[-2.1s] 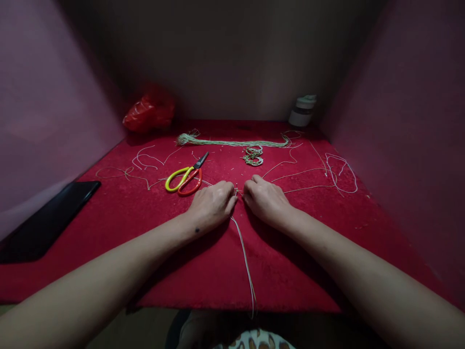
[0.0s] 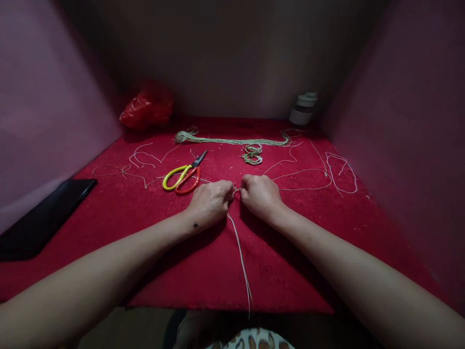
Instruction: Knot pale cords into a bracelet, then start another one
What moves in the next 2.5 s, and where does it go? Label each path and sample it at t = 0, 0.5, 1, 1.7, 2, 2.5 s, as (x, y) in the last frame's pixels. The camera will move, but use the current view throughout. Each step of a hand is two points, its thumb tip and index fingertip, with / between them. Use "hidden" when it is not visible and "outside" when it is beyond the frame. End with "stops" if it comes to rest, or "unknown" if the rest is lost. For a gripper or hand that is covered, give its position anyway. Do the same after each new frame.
left hand: (229, 195)/(228, 201) (230, 195)/(229, 200) (231, 196)/(229, 202) (239, 222)/(230, 231) (245, 253)/(235, 260) (241, 217)/(248, 211)

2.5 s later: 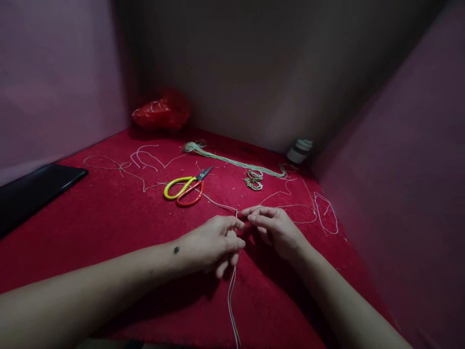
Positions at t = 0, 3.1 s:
left hand: (246, 243)/(250, 237) (214, 205)/(223, 207)
right hand: (249, 216)/(248, 220) (288, 142)/(295, 141)

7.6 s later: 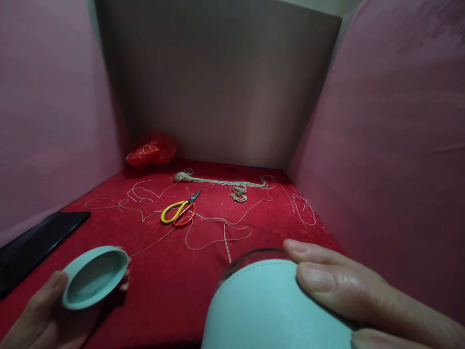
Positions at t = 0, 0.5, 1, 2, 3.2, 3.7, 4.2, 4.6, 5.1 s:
travel cup with mint sleeve: hidden hidden (262, 285) hidden (278, 159) (278, 163) stops
mint green cup lid: hidden hidden (239, 267) (258, 217) (281, 149) (281, 154) (280, 159) stops

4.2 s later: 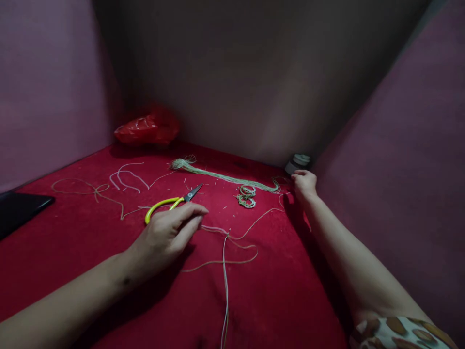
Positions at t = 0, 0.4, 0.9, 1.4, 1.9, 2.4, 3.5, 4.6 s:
left hand: (202, 216)/(208, 215) (214, 238)/(217, 236) (206, 270)/(207, 262) (212, 255)/(206, 261) (214, 251)/(214, 251) (216, 250)/(216, 254) (226, 251)/(231, 253) (227, 241)/(226, 243)
right hand: (293, 168)/(295, 167) (256, 236)/(253, 231) (251, 248)/(243, 247) (259, 248)/(260, 251) (258, 245)/(255, 245) (251, 249)/(246, 232) (236, 250)/(230, 244) (231, 246)/(228, 249)

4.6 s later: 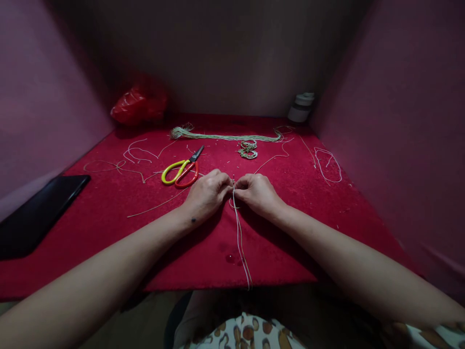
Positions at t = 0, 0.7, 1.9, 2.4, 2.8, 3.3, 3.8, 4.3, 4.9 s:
left hand: (230, 187)/(230, 189) (244, 210)/(227, 208) (229, 205)/(225, 207) (228, 205)/(225, 207) (239, 195)/(228, 195) (230, 188)/(228, 191) (229, 188)/(227, 192) (229, 188)/(228, 191) (233, 188)/(230, 193)
right hand: (234, 190)/(233, 194) (240, 187)/(237, 190) (286, 149)/(293, 152) (337, 134)/(341, 135) (257, 175)/(253, 174) (246, 181)/(244, 184) (241, 180)/(241, 183) (244, 179)/(242, 181) (246, 182)/(245, 183)

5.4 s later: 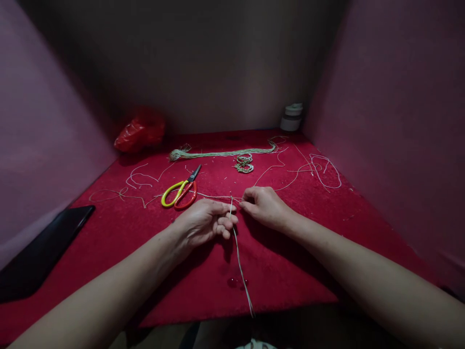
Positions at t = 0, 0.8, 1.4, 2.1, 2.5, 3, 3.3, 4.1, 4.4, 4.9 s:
left hand: (229, 211)/(237, 210) (244, 219)/(247, 212) (179, 184)/(181, 187) (222, 199)/(220, 203) (230, 199)/(233, 200) (234, 202)/(234, 202) (233, 202)/(234, 198) (238, 223)/(245, 223) (236, 226)/(237, 226) (235, 224)/(236, 228)
right hand: (244, 203)/(243, 207) (235, 206)/(237, 210) (244, 203)/(248, 206) (251, 204)/(241, 199) (247, 201)/(240, 201) (241, 201)/(241, 205) (239, 205)/(239, 208) (244, 200)/(246, 201) (259, 179)/(261, 179) (316, 146)/(328, 148)

